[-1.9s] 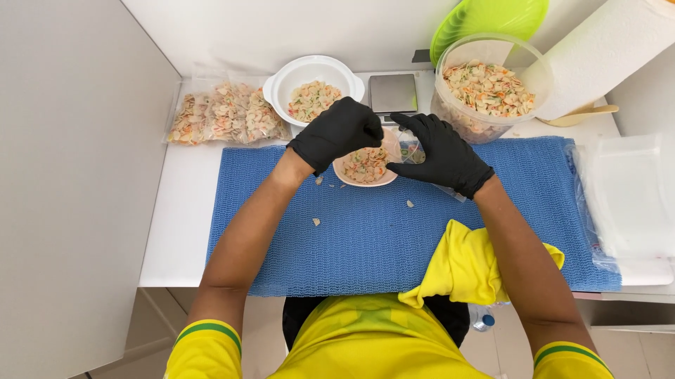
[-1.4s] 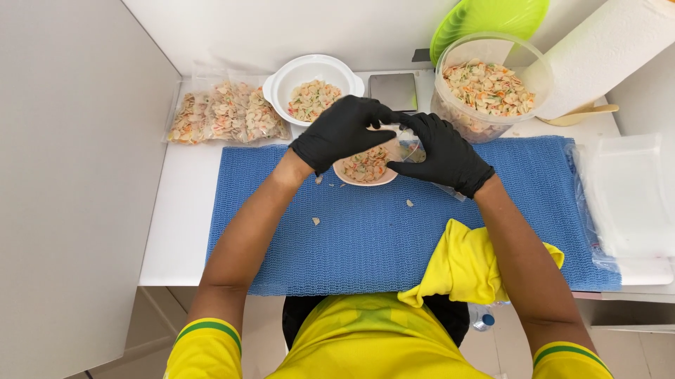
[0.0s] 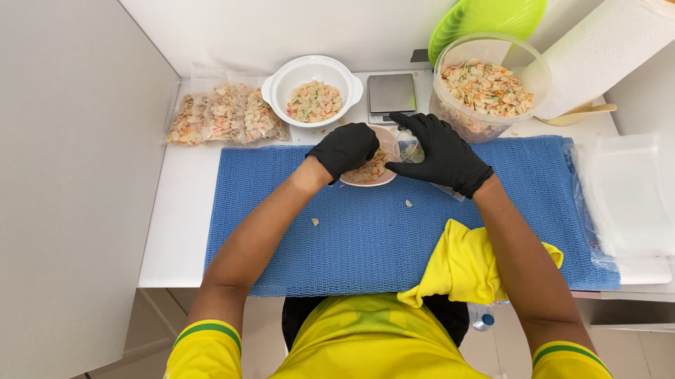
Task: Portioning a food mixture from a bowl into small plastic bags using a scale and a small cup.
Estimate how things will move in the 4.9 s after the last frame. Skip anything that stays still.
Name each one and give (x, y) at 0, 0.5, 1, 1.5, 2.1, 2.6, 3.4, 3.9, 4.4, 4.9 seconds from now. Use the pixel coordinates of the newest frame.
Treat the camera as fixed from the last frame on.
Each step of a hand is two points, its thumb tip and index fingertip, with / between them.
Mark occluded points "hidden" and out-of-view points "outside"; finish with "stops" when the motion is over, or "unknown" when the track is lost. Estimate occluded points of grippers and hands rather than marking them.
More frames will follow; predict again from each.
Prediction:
left hand: (370, 157)/(369, 149) (385, 131)/(387, 131) (364, 151)/(366, 147) (366, 132)/(366, 123) (372, 138)/(369, 130) (396, 135)/(394, 125) (373, 132)/(370, 124) (366, 160)/(365, 147) (367, 172)/(369, 153) (361, 153)/(359, 139)

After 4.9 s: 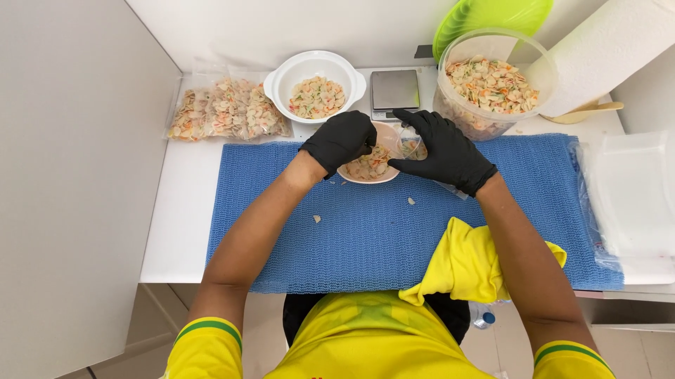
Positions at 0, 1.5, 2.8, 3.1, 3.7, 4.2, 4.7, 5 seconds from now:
left hand: (363, 150)/(362, 136) (368, 139)/(365, 134) (374, 126)/(377, 114) (377, 155)/(376, 142) (367, 138)/(365, 135) (369, 134)/(369, 133) (367, 162)/(369, 149) (368, 143)/(367, 139)
right hand: (388, 164)/(395, 110) (389, 162)/(396, 109) (397, 152)/(406, 101) (395, 154)/(404, 103) stops

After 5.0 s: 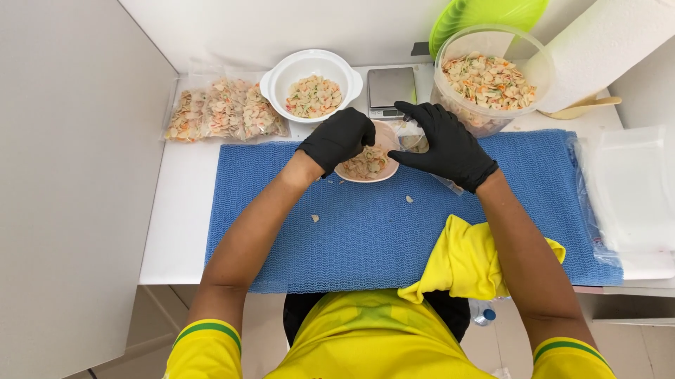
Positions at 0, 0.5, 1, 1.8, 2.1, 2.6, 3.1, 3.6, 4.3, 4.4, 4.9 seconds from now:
left hand: (365, 142)/(364, 138) (376, 125)/(380, 118) (367, 156)/(368, 141) (380, 122)/(391, 114) (365, 155)/(366, 141) (378, 125)/(376, 118) (374, 160)/(374, 145) (384, 121)/(382, 116) (364, 147)/(368, 141) (361, 144)/(367, 137) (359, 142)/(365, 125)

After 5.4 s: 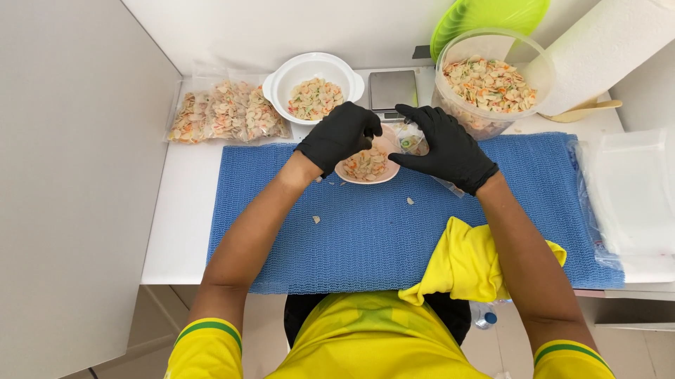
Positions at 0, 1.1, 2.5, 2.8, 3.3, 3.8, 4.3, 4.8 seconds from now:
left hand: (372, 142)/(376, 133) (366, 139)/(366, 133) (400, 124)/(398, 111) (375, 163)/(376, 150) (369, 139)/(369, 131) (372, 151)/(371, 145) (364, 143)/(364, 138) (370, 151)/(370, 137)

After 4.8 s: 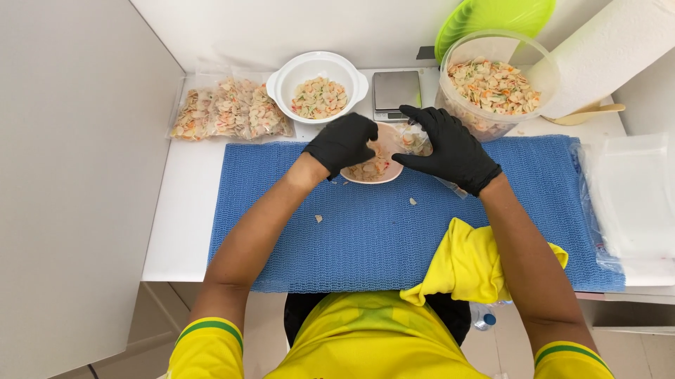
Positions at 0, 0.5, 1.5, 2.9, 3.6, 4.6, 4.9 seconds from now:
small clear plastic bag: (419, 144) (419, 146) (465, 131) (426, 147) stops
left hand: (373, 151)/(373, 138) (378, 148)/(367, 125) (394, 120)/(393, 102) (384, 165)/(384, 155) (409, 130)/(413, 120) (366, 160)/(368, 148) (373, 147)/(368, 135)
right hand: (395, 157)/(402, 106) (393, 159)/(400, 109) (475, 110)/(490, 73) (403, 151)/(409, 105) (399, 155)/(405, 110) stops

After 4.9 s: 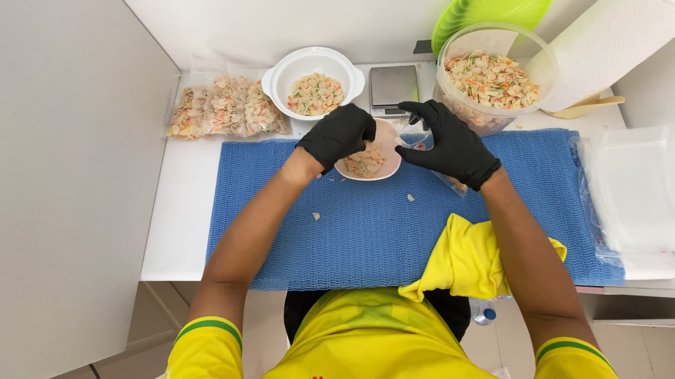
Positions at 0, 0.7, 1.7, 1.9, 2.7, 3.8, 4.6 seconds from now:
left hand: (371, 143)/(366, 131) (387, 108)/(386, 102) (373, 143)/(373, 134) (372, 155)/(374, 145) (387, 122)/(387, 115) (402, 109)/(399, 99) (370, 155)/(373, 143)

